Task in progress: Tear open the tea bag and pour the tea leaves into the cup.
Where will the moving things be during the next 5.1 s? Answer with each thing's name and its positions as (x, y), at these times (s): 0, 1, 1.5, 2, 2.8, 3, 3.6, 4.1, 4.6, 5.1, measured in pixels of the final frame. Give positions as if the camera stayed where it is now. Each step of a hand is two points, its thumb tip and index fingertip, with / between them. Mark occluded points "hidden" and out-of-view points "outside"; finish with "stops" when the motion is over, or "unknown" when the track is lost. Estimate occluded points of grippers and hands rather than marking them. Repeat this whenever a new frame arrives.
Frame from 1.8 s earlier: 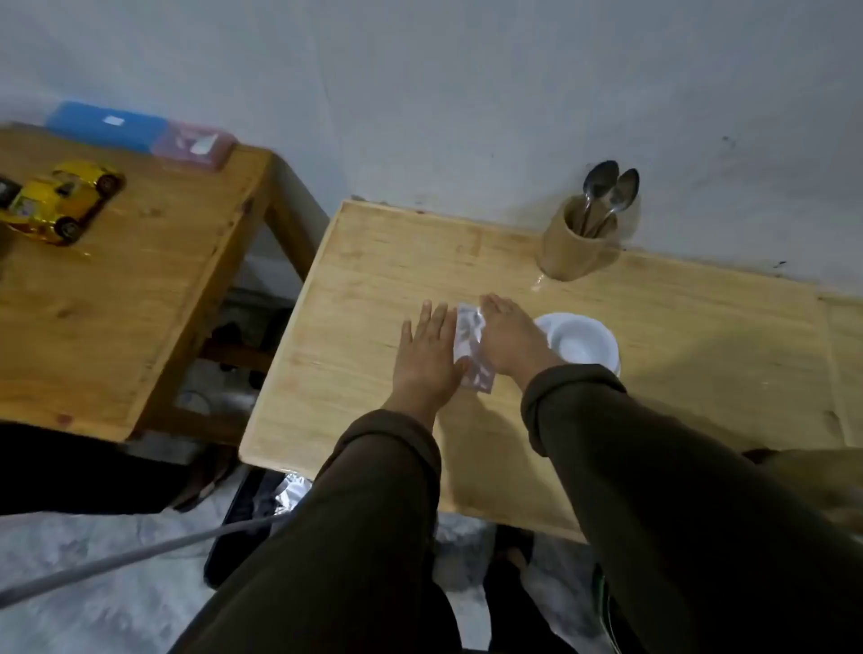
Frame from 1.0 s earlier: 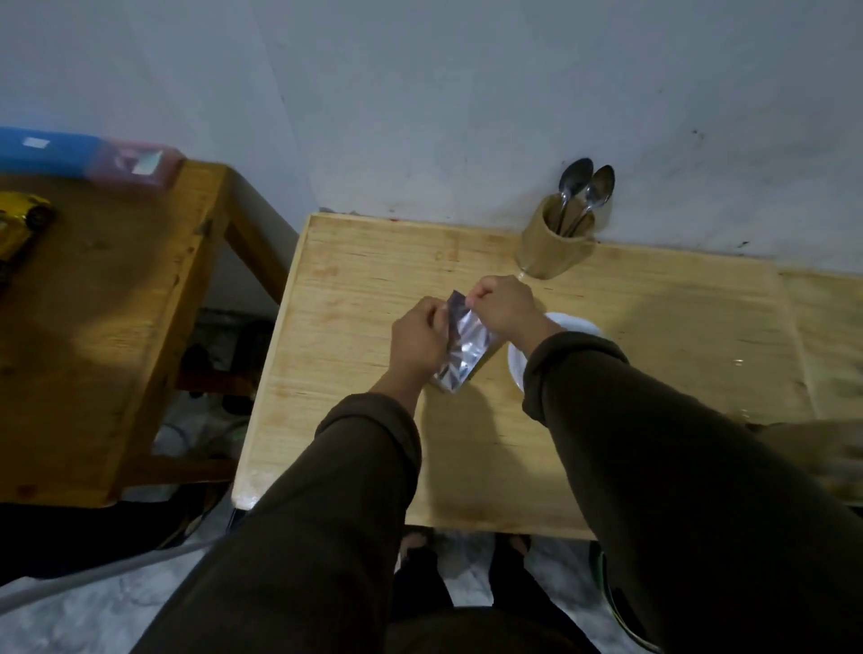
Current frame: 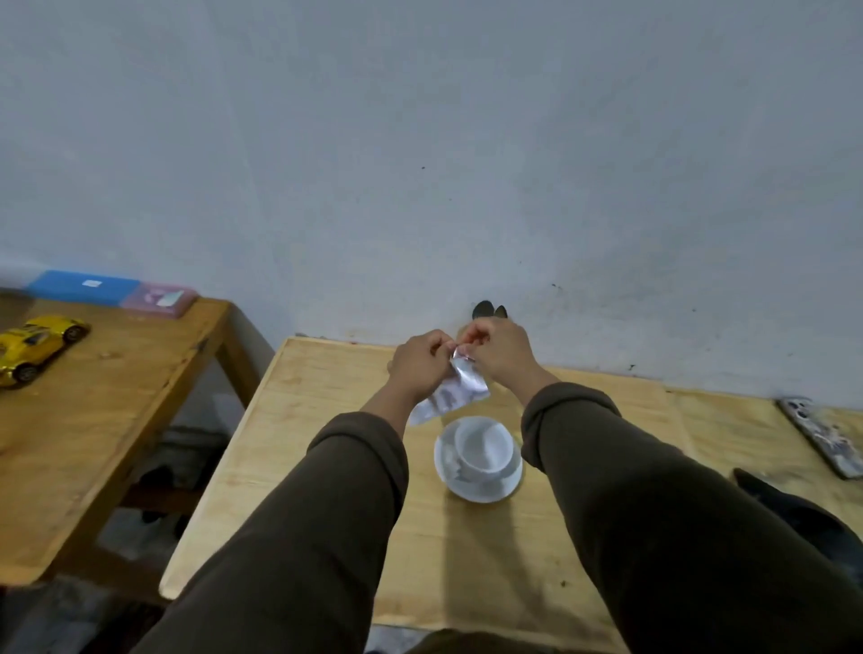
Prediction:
silver foil tea sachet: (452, 387) (440, 395) (458, 428) (476, 452) (486, 422) (486, 422) (486, 422) (491, 408) (492, 414) (486, 433)
left hand: (446, 343)/(455, 355) (439, 348)/(443, 357) (451, 381)/(450, 393) (469, 428)/(454, 432) (457, 375)/(470, 419) (457, 375)/(472, 422) (464, 363)/(487, 412) (465, 362)/(477, 416) (472, 365)/(478, 418) (480, 415)/(473, 426)
right hand: (464, 350)/(463, 349) (487, 380)/(482, 381) (512, 424)/(503, 426) (504, 456)/(481, 438) (504, 436)/(510, 457) (504, 437)/(501, 446) (503, 439)/(512, 447) (505, 423)/(508, 441) (498, 430)/(517, 441) (503, 435)/(492, 427)

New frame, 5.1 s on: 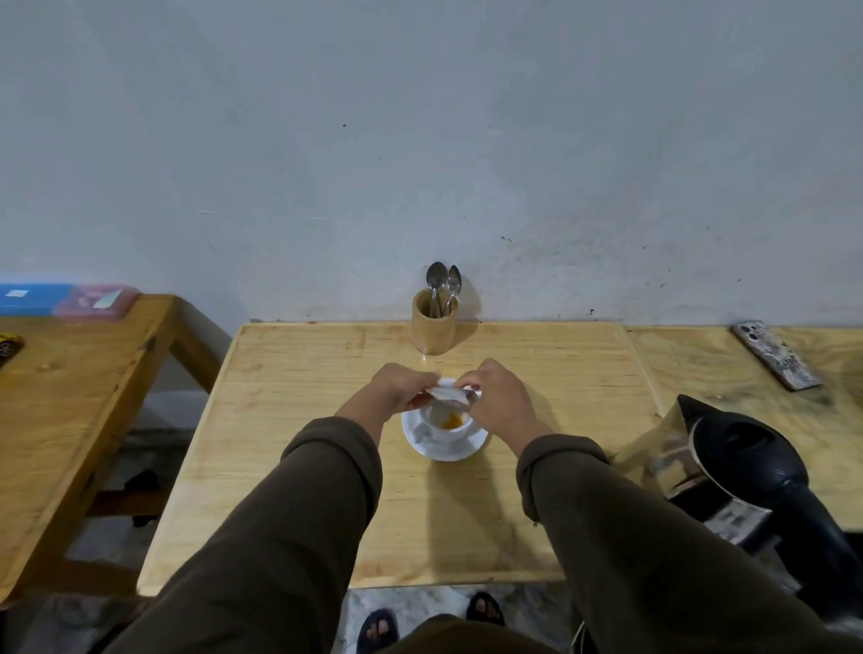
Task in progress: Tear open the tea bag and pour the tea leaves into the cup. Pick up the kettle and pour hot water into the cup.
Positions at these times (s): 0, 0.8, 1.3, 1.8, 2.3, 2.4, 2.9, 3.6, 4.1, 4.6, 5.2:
silver foil tea sachet: (449, 394) (414, 380) (358, 426) stops
steel and black electric kettle: (725, 488) (725, 488) (725, 488) (725, 488) (725, 488) (725, 488) (725, 488) (690, 486) (648, 434) (566, 408) (571, 409)
left hand: (439, 377)/(433, 388) (388, 383)/(388, 380) (350, 439)/(342, 423) (351, 439)/(343, 427) (397, 456)/(374, 437) (421, 478)/(399, 456) (561, 568)/(526, 546) (552, 563)/(523, 538) (468, 487)/(455, 504) (417, 421)/(413, 435) (424, 423)/(408, 434)
right hand: (463, 394)/(452, 387) (418, 398)/(428, 391) (368, 420)/(370, 415) (379, 421)/(378, 418) (431, 440)/(432, 416) (461, 458)/(460, 432) (683, 525)/(678, 492) (801, 567)/(805, 564) (774, 496)/(771, 477) (639, 388)/(633, 375) (591, 357)/(584, 352)

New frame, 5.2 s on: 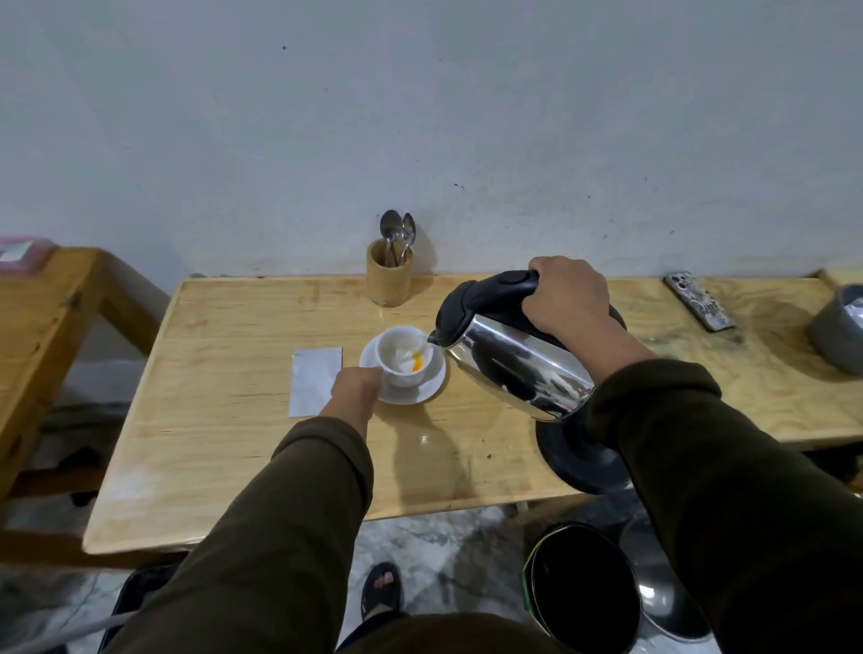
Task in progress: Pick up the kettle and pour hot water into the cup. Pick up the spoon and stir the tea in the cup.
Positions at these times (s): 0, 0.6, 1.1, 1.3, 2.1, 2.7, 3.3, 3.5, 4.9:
steel and black electric kettle: (522, 347) (522, 353) (522, 355) (523, 354) (525, 360) (596, 373) (629, 412) (628, 415) (655, 401)
left hand: (382, 368)/(367, 382) (381, 368)/(365, 380) (380, 370)/(365, 381) (380, 370)/(365, 381) (369, 368)/(364, 380) (461, 436)/(432, 424) (492, 465)/(471, 438) (492, 469)/(473, 438) (375, 354)/(366, 370)
right hand: (539, 290)/(532, 285) (540, 294)/(532, 290) (543, 300)/(531, 291) (544, 297)/(534, 288) (562, 311)/(554, 303) (680, 405)/(678, 386) (702, 466)/(709, 461) (700, 473)/(710, 466) (429, 282)/(425, 282)

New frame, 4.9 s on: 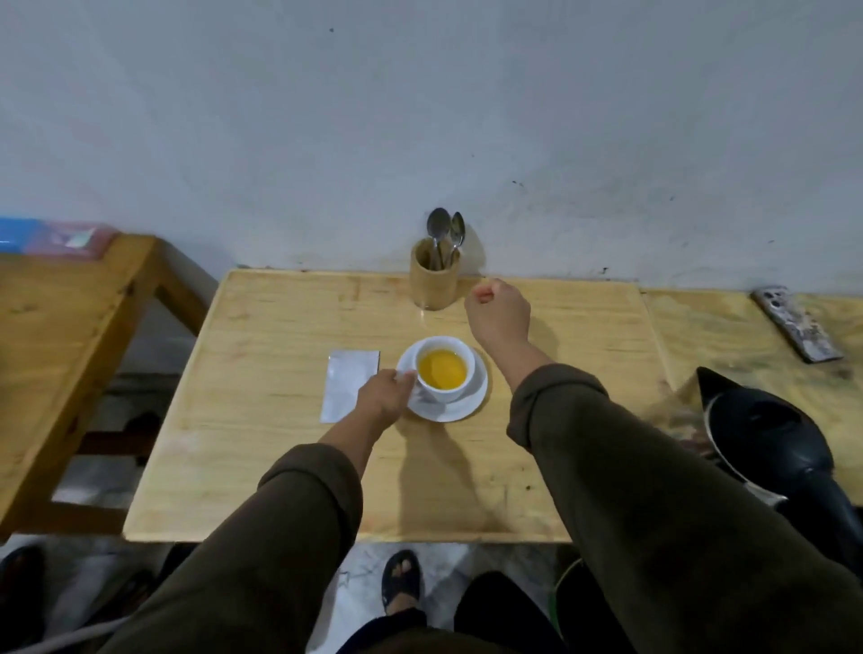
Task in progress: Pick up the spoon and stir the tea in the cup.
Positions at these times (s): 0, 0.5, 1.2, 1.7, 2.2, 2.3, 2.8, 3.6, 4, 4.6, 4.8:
metal spoon: (453, 249) (453, 252) (464, 219) (471, 330) (465, 371) (465, 367) (462, 340) (456, 346) (454, 355) (453, 351) (447, 347)
left hand: (411, 367)/(401, 381) (413, 379)/(398, 373) (412, 382)/(401, 376) (431, 385)/(413, 384) (421, 382)/(409, 390) (421, 382)/(408, 390) (419, 380)/(406, 389) (419, 380)/(411, 393) (419, 381)/(410, 392) (420, 381)/(410, 391) (421, 384)/(409, 399)
right hand: (475, 295)/(470, 294) (462, 244)/(467, 254) (491, 193)/(489, 196) (452, 325)/(460, 323) (466, 363)/(467, 349) (472, 358)/(471, 345) (473, 323)/(465, 322) (463, 331)/(452, 332) (460, 331)/(449, 340) (454, 329)/(445, 338) (445, 332)/(434, 336)

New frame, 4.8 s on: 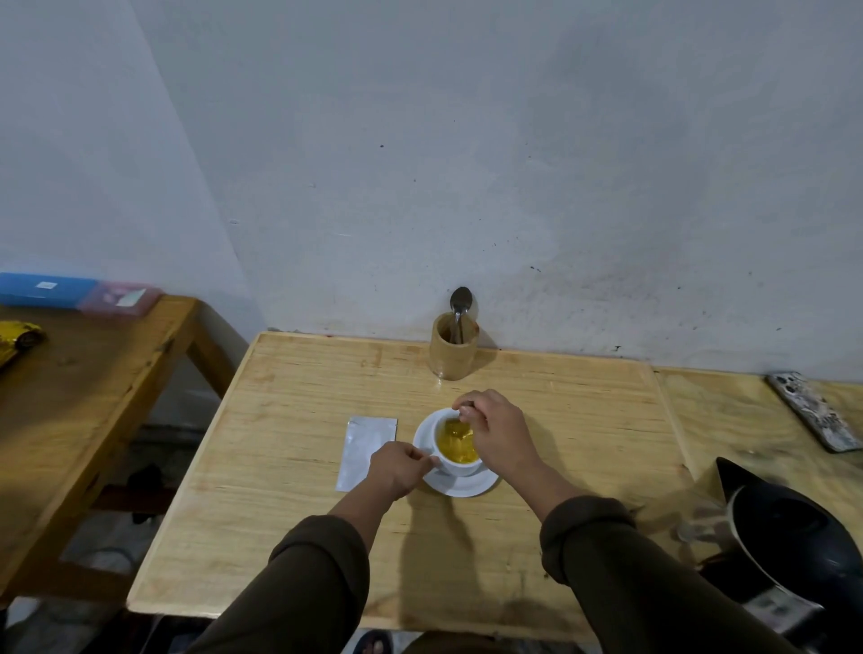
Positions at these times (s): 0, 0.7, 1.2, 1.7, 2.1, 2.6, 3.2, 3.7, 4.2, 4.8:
metal spoon: (467, 419) (467, 417) (464, 418) (468, 419) (471, 420) (476, 423) (478, 439) (496, 494) (539, 490) (539, 474)
left hand: (440, 456)/(428, 471) (440, 455)/(430, 467) (440, 455)/(424, 462) (441, 455)/(427, 470) (441, 454)/(424, 467) (442, 453)/(426, 468) (439, 453)/(422, 477) (434, 453)/(428, 466) (446, 479)/(423, 453) (448, 486)/(432, 464)
right hand: (466, 406)/(454, 409) (469, 405)/(456, 413) (466, 406)/(454, 411) (470, 404)/(458, 409) (480, 403)/(467, 407) (481, 404)/(470, 414) (484, 426)/(474, 432) (508, 527)/(502, 526) (535, 537)/(535, 528) (539, 500)/(540, 501)

